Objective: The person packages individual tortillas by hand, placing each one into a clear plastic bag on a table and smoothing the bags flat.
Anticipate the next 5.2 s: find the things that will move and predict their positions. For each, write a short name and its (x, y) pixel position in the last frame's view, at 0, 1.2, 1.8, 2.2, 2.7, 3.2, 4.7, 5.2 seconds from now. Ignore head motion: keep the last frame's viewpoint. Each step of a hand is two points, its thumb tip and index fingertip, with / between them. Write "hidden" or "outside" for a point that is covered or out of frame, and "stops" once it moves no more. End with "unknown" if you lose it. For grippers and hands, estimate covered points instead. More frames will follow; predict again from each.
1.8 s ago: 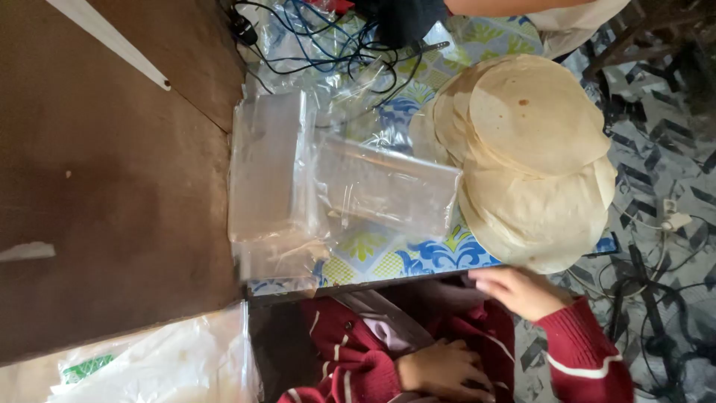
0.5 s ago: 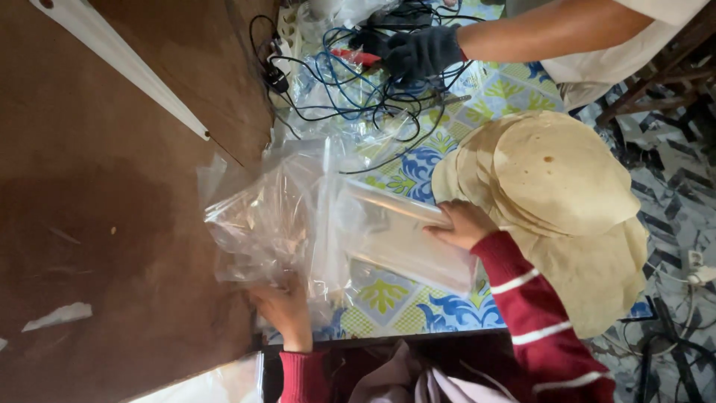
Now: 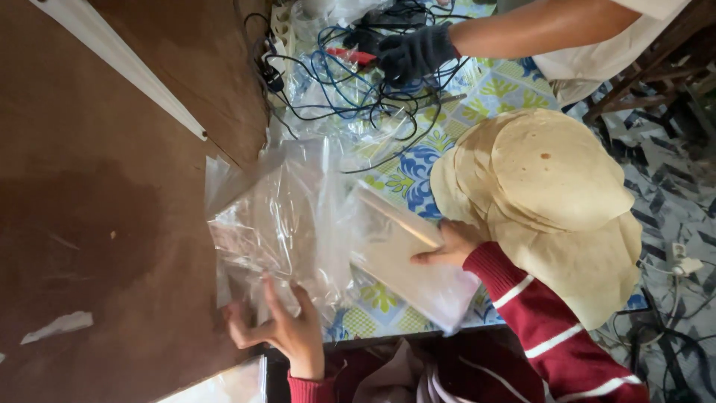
plastic-wrapped rectangular white pack: (412, 257) (399, 286) (407, 299) (502, 344) (477, 329) (473, 288) outside outside
left hand: (289, 283)/(265, 272) (389, 329)/(371, 298) (409, 334)/(389, 296) (431, 326)/(420, 304) (438, 323)/(418, 303) (436, 315)/(409, 277) outside (275, 325)/(192, 335)
right hand: (417, 264)/(444, 234) (423, 330)/(415, 309) (455, 363)/(448, 311) (479, 300)/(468, 283) (498, 308)/(478, 289) (452, 299)/(458, 269) outside (394, 288)/(390, 268)

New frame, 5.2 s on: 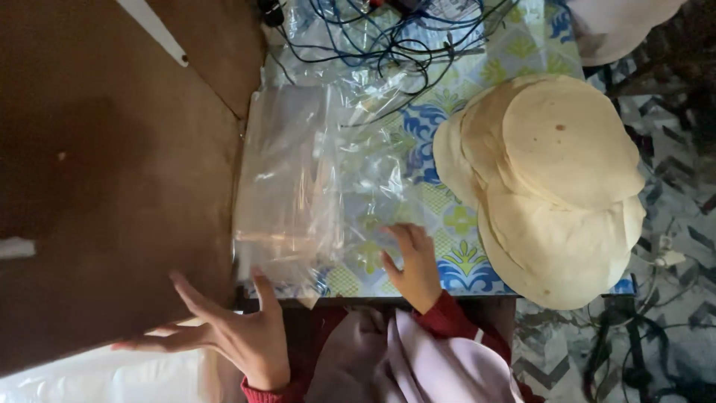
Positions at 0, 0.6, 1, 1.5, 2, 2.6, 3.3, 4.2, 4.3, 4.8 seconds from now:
stack of tortillas: (545, 188) (545, 188) (545, 188) (545, 188) (545, 188) (545, 188) (562, 223) (570, 223) (569, 231) (572, 218)
single round tortilla: (572, 142) (572, 142) (572, 142) (572, 142) (572, 142) (572, 142) (642, 185) (645, 189) (643, 196) (638, 186)
left hand: (256, 273)/(167, 271) (338, 215)/(329, 192) (321, 194)/(320, 177) (432, 274)/(418, 207) (366, 228)/(356, 190) (317, 185)/(302, 145) (507, 200)/(503, 167) (537, 181)/(491, 159) (548, 181)/(499, 156) (542, 168)/(497, 152)
right hand: (380, 252)/(379, 233) (419, 227)/(453, 197) (416, 222)/(422, 202) (385, 237)/(373, 216) (435, 236)/(439, 216) (663, 220)/(642, 218) (680, 192)/(619, 190) (680, 189)/(656, 182) (677, 191)/(652, 185) (690, 183)/(686, 173)

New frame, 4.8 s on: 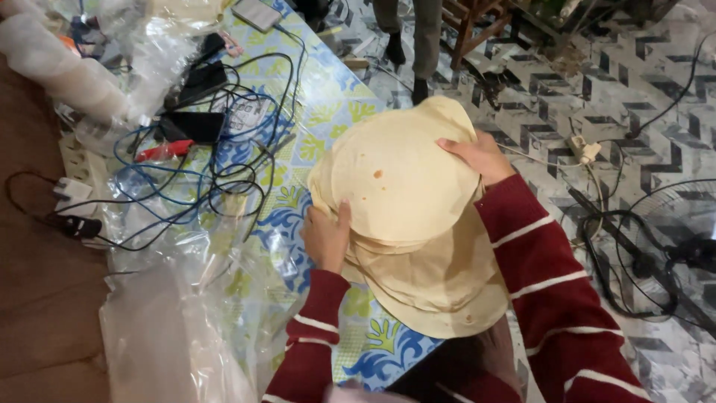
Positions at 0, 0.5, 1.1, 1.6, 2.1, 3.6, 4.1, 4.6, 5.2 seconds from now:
stack of tortillas: (407, 218) (433, 243) (440, 234) (446, 226) (417, 233) stops
single round tortilla: (403, 179) (430, 203) (442, 197) (442, 190) (421, 193) stops
clear plastic bag: hidden hidden hidden (253, 319) (238, 334) (308, 347) (319, 334) (335, 332) (320, 334)
left hand: (350, 204)/(316, 214) (381, 222)/(341, 213) (383, 273)/(346, 253) (291, 349)/(251, 331) (250, 370)/(223, 362) (219, 392)/(217, 375) outside/(156, 395) (217, 364)/(195, 355) (192, 387)/(153, 400)
right hand: (441, 143)/(441, 132) (491, 183)/(495, 170) (498, 155)/(521, 140) (444, 201)/(443, 177) (272, 309)/(274, 299) (394, 279)/(401, 278) (360, 260)/(361, 254) (369, 260)/(376, 255) (365, 273)/(361, 230)

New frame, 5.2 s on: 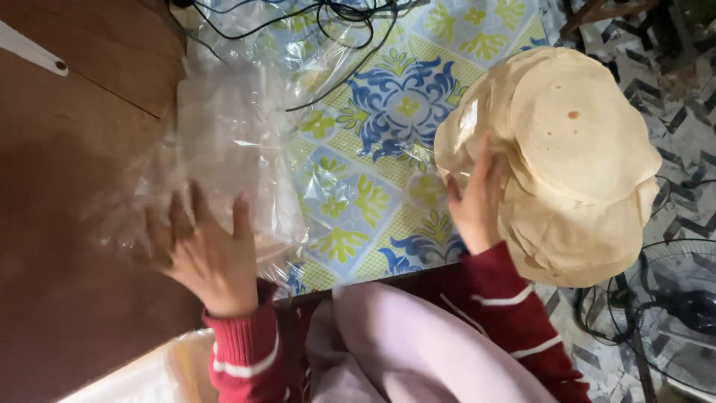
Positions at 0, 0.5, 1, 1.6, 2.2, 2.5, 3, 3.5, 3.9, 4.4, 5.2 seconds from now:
clear plastic bag: (375, 213) (358, 227) (363, 222) (366, 229) (366, 229) (366, 229) (366, 229) (370, 229) (367, 216) stops
left hand: (247, 192)/(198, 184) (210, 174)/(185, 168) (320, 184)/(314, 169) (244, 154)/(240, 145) (287, 203)/(275, 177) (243, 177)/(249, 164) (174, 62)/(160, 31) (393, 239)/(392, 213) (322, 252)/(314, 226) (296, 225)/(261, 193) (255, 196)/(215, 175)
right hand: (445, 181)/(483, 135) (368, 178)/(389, 140) (401, 159)/(404, 119) (369, 259)/(360, 208) (381, 240)/(387, 195) (379, 238)/(392, 194) (380, 232)/(395, 192) (369, 245)/(392, 189) (377, 239)/(398, 185) (421, 219)/(422, 191) (423, 220)/(424, 194)

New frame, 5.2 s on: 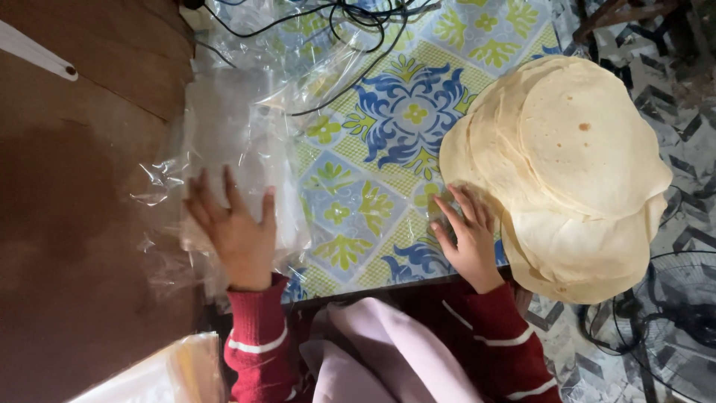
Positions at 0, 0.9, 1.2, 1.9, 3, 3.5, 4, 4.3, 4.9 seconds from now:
single round tortilla: (595, 138) (627, 157) (605, 148) (643, 112) (653, 169) (673, 197) outside (671, 184) (676, 169)
left hand: (267, 191)/(228, 168) (331, 225)/(327, 206) (331, 239)/(336, 221) (365, 247)/(350, 231) (463, 184)/(461, 152) (629, 196)/(658, 163) (623, 229)/(658, 180) (610, 212)/(629, 178) (607, 208)/(617, 183)
right hand: (434, 224)/(437, 198) (549, 171)/(569, 141) (554, 161)/(555, 144) (709, 139)/(693, 123) (574, 181)/(590, 154) (688, 241)/(674, 205) outside (611, 207)/(621, 192) (631, 196)/(645, 181)

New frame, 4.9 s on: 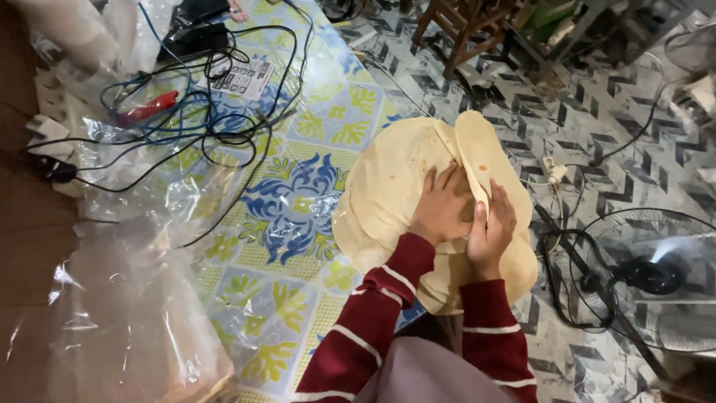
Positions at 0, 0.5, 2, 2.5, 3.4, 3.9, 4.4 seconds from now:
single round tortilla: (490, 174) (489, 177) (450, 177) (452, 174) (454, 167) (458, 149) (335, 247)
clear plastic bag: (280, 285) (280, 285) (276, 308) stops
left hand: (477, 216)/(474, 191) (474, 189)/(469, 172) (320, 326)/(288, 299) (290, 336)/(257, 317) (126, 402)/(104, 392) (267, 356)/(233, 339) (265, 352)/(226, 341)
right hand: (481, 204)/(485, 185) (493, 208)/(501, 190) (459, 218)/(452, 198) (469, 205)/(470, 191) (467, 205)/(472, 186) (481, 169)/(481, 175) (317, 182)/(317, 186)

